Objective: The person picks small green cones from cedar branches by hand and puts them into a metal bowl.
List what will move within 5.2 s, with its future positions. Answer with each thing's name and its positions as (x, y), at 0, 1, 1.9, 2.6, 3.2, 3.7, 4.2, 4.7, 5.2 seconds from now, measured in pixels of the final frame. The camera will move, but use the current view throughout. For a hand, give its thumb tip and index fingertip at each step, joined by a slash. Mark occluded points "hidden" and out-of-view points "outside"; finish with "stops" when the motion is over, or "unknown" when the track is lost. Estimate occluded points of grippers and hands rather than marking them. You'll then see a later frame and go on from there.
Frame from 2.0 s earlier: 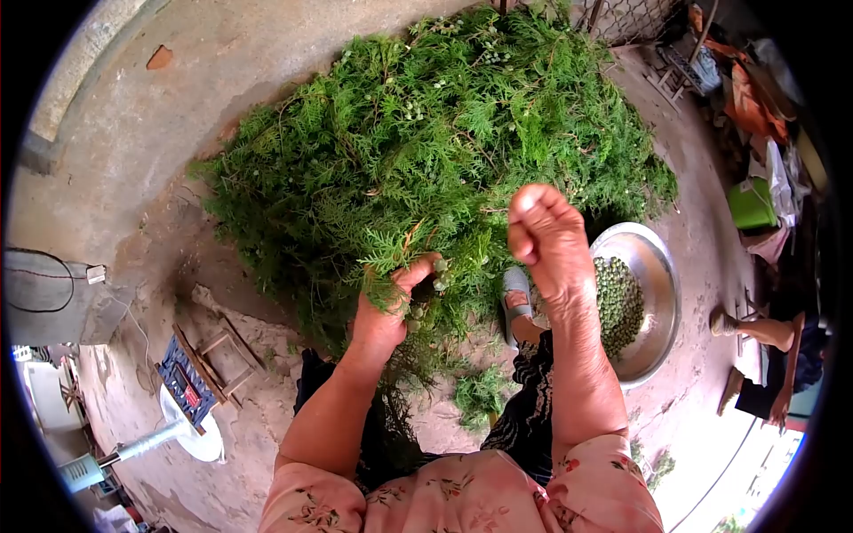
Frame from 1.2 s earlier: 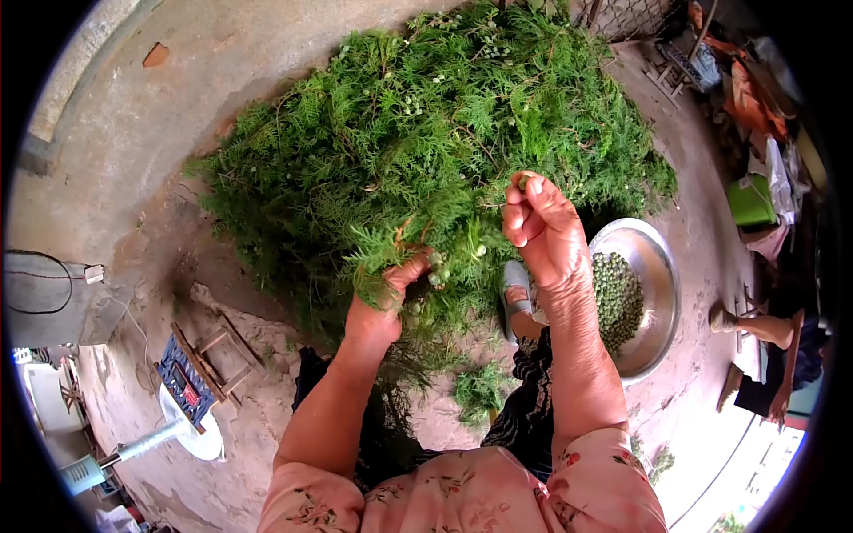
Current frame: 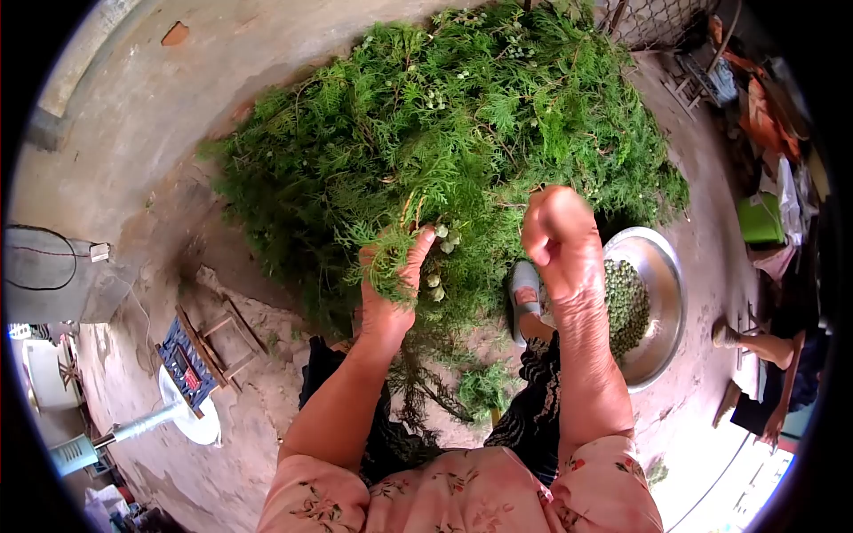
cedar branch with green cones: (426, 247) (424, 255) (429, 259) (425, 256) (407, 259) (409, 263) (412, 265) (433, 267) (412, 283)
handful of small green cones: hidden hidden hidden hidden (508, 240) (516, 241) (524, 243) (531, 244) (641, 298)
left hand: (426, 230)/(417, 228) (440, 239)/(426, 221) (439, 241)/(449, 236) (426, 230)/(440, 239) (395, 217)/(404, 218) (404, 222)/(405, 220) (435, 241)/(437, 241) (443, 244)/(444, 246) (370, 210)/(391, 212)
right hand: (552, 195)/(543, 194) (483, 246)/(476, 223) (472, 247)/(465, 236) (457, 241)/(458, 232) (519, 212)/(510, 214) (446, 257)/(444, 232) (449, 253)/(448, 235) (544, 224)/(526, 223) (632, 290)/(650, 285)

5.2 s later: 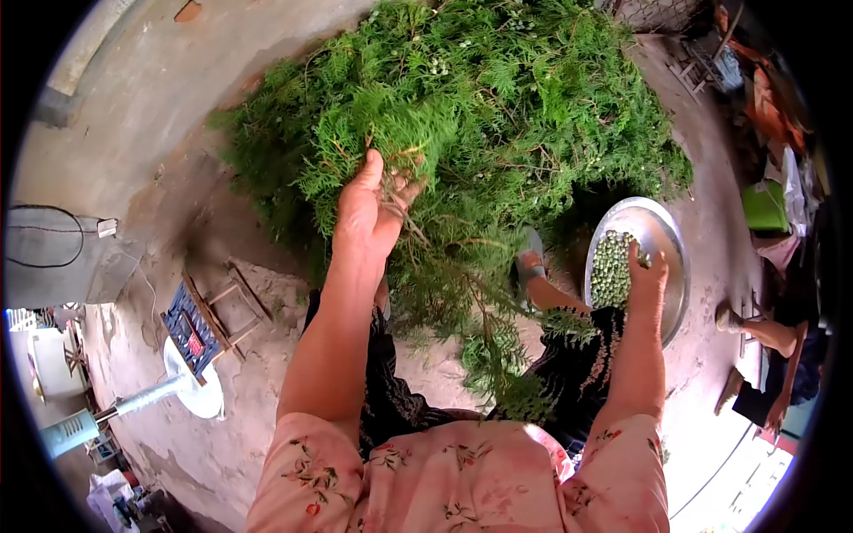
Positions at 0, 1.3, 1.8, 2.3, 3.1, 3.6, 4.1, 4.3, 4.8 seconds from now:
cedar branch with green cones: (413, 220) (385, 203) (378, 241) (465, 212) (690, 368) hidden hidden hidden hidden
left hand: (374, 149)/(395, 153) (310, 144)/(329, 134) (282, 153)/(300, 145) (321, 156)/(325, 154) (329, 163)/(335, 162) (314, 166)/(321, 165) (251, 181)/(261, 177) (240, 183)/(249, 179) (241, 184)/(250, 178)
right hand: (633, 249)/(651, 246) (515, 271)/(514, 250) (524, 319)/(521, 297) (575, 282)/(559, 287) (679, 425)/(673, 428) (688, 408)/(690, 404) (477, 217)/(475, 213) (410, 210)/(413, 196) (408, 151)/(409, 151)

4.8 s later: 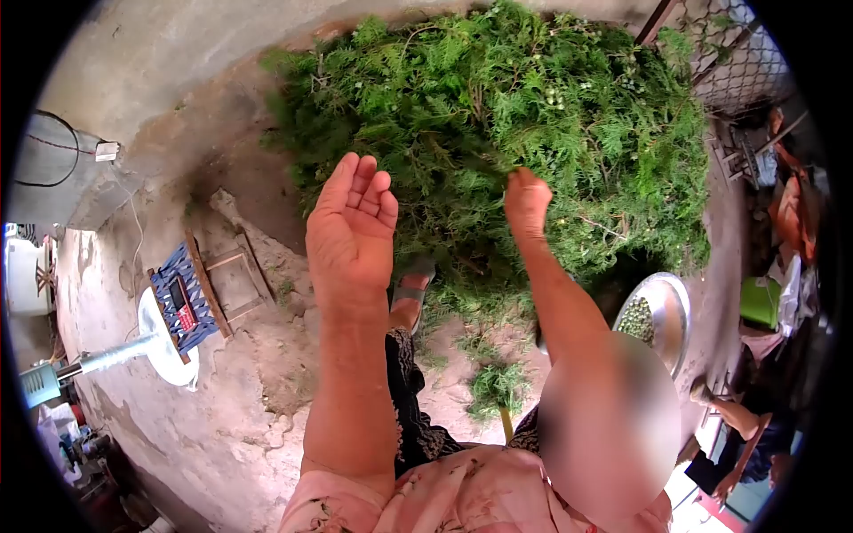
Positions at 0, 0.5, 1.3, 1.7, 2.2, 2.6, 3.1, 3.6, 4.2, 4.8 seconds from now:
small cedar sprig: (473, 160) (538, 174) (499, 323) hidden hidden hidden hidden hidden hidden hidden
cedar branch with green cones: hidden hidden hidden hidden (587, 218) (574, 170) (610, 148) (555, 175) (563, 169) (594, 206)
left hand: (346, 167)/(357, 162) (538, 218)/(524, 210) (465, 169)/(463, 161) (450, 161)/(450, 153) (458, 161)/(458, 151) (472, 174)/(474, 167) (509, 188)/(508, 179) (555, 182)/(536, 174) (589, 225)/(575, 211) (609, 256)/(601, 240)
right hand: (511, 179)/(510, 178) (589, 222)/(580, 219) (545, 355)/(540, 350) (577, 288)/(578, 281) (587, 236)/(591, 232) (615, 239)/(615, 244) (628, 233)/(617, 238) (565, 271)/(554, 284) (622, 243)/(605, 244) (631, 241)/(631, 226)

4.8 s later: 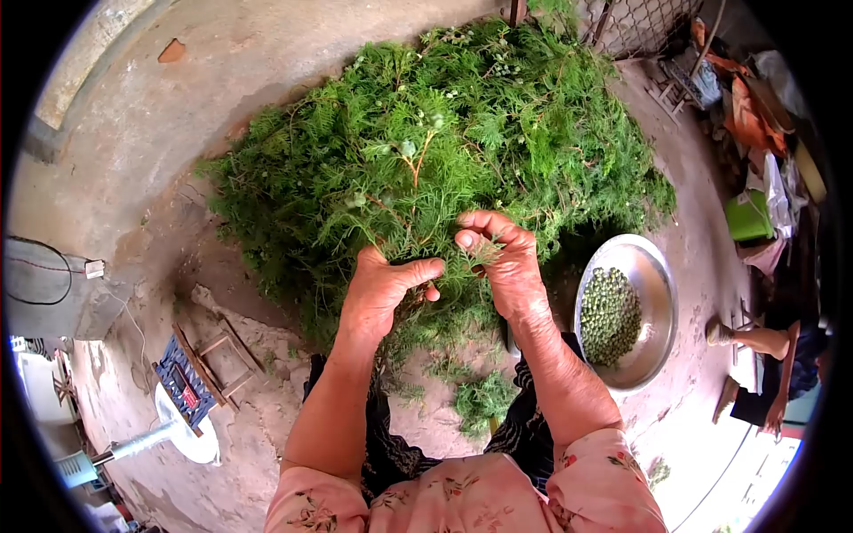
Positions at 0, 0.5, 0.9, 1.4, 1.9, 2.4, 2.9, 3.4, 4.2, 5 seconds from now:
cedar branch with green cones: (411, 220) (403, 213) (412, 222) (420, 232) (417, 260) (420, 269) (424, 279) (434, 282) (431, 288) (434, 290)
left hand: (440, 258)/(435, 246) (423, 231)/(409, 230) (429, 249)/(418, 255) (429, 248)/(429, 249) (431, 250)/(426, 251) (438, 268)/(432, 267) (433, 259)/(432, 261) (433, 258)/(432, 257) (434, 263)/(434, 260) (429, 262)/(424, 263)
right hand: (461, 235)/(464, 220) (475, 230)/(474, 222) (542, 184)/(533, 185) (445, 242)/(441, 227) (439, 250)/(445, 230) (438, 250)/(439, 243) (494, 202)/(478, 204) (458, 242)/(447, 237) (455, 247)/(447, 245) (449, 253)/(442, 235)

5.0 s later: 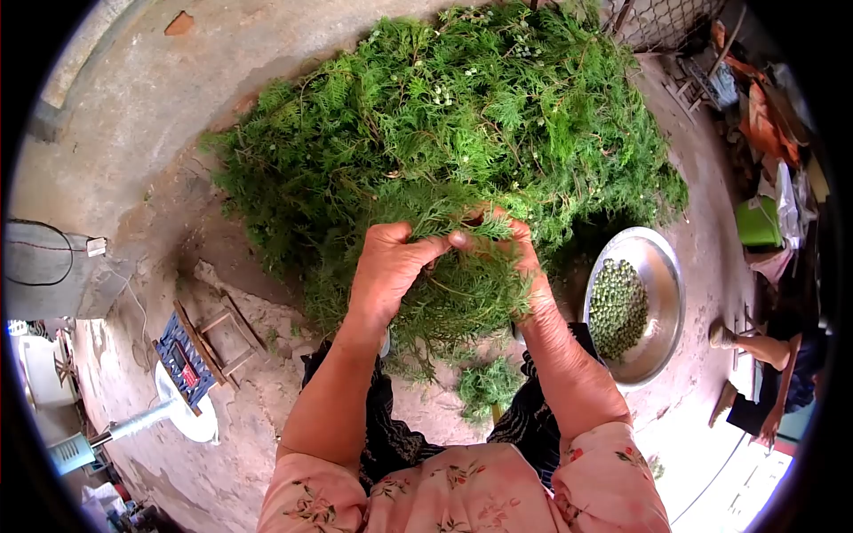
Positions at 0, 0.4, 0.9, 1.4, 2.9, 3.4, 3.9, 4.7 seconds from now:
cedar branch with green cones: (450, 270) (454, 273) (453, 273) (439, 271) (415, 283) (426, 280) (417, 278) (429, 286)
left hand: (446, 241)/(440, 242) (453, 245)/(446, 255) (445, 233)/(447, 225) (437, 231)/(440, 222) (426, 226)/(437, 224) (434, 234)/(445, 228) (429, 229)/(443, 226) (436, 234)/(428, 218)
right hand: (469, 232)/(462, 213) (463, 234)/(468, 228) (484, 218)/(475, 221) (442, 253)/(439, 234) (478, 216)/(468, 202) (465, 224)/(459, 217) (492, 213)/(472, 203) (468, 226)/(460, 217)

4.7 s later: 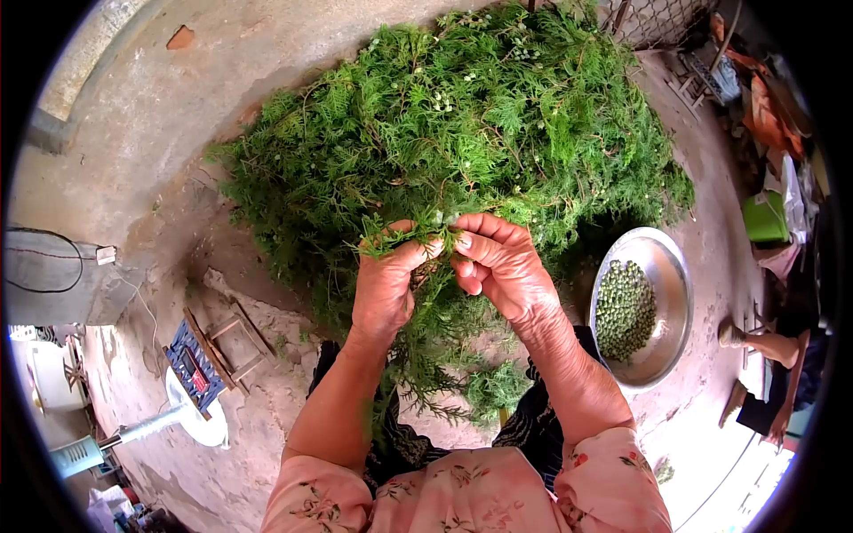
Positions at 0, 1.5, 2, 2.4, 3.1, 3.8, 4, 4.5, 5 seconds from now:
cedar branch with green cones: (426, 293) (431, 298) (442, 304) (459, 299) (509, 420) (486, 526) (476, 524) (484, 501) (495, 495)
handful of small green cones: hidden hidden (490, 268) (576, 242) hidden hidden hidden hidden hidden
left hand: (432, 242)/(425, 226) (454, 248)/(444, 241) (464, 250)/(459, 254) (443, 235)/(442, 263) (491, 314)/(500, 364) (509, 498)/(502, 469) (517, 505)/(502, 480) (510, 475)/(493, 454) (508, 473)/(494, 454)
right hand: (463, 234)/(456, 224) (464, 228)/(455, 230) (485, 219)/(470, 234) (589, 211)/(572, 216) (685, 327)/(685, 321) (554, 496)/(568, 485) (549, 482)/(554, 473) (570, 478)/(566, 474) (508, 476)/(526, 457)

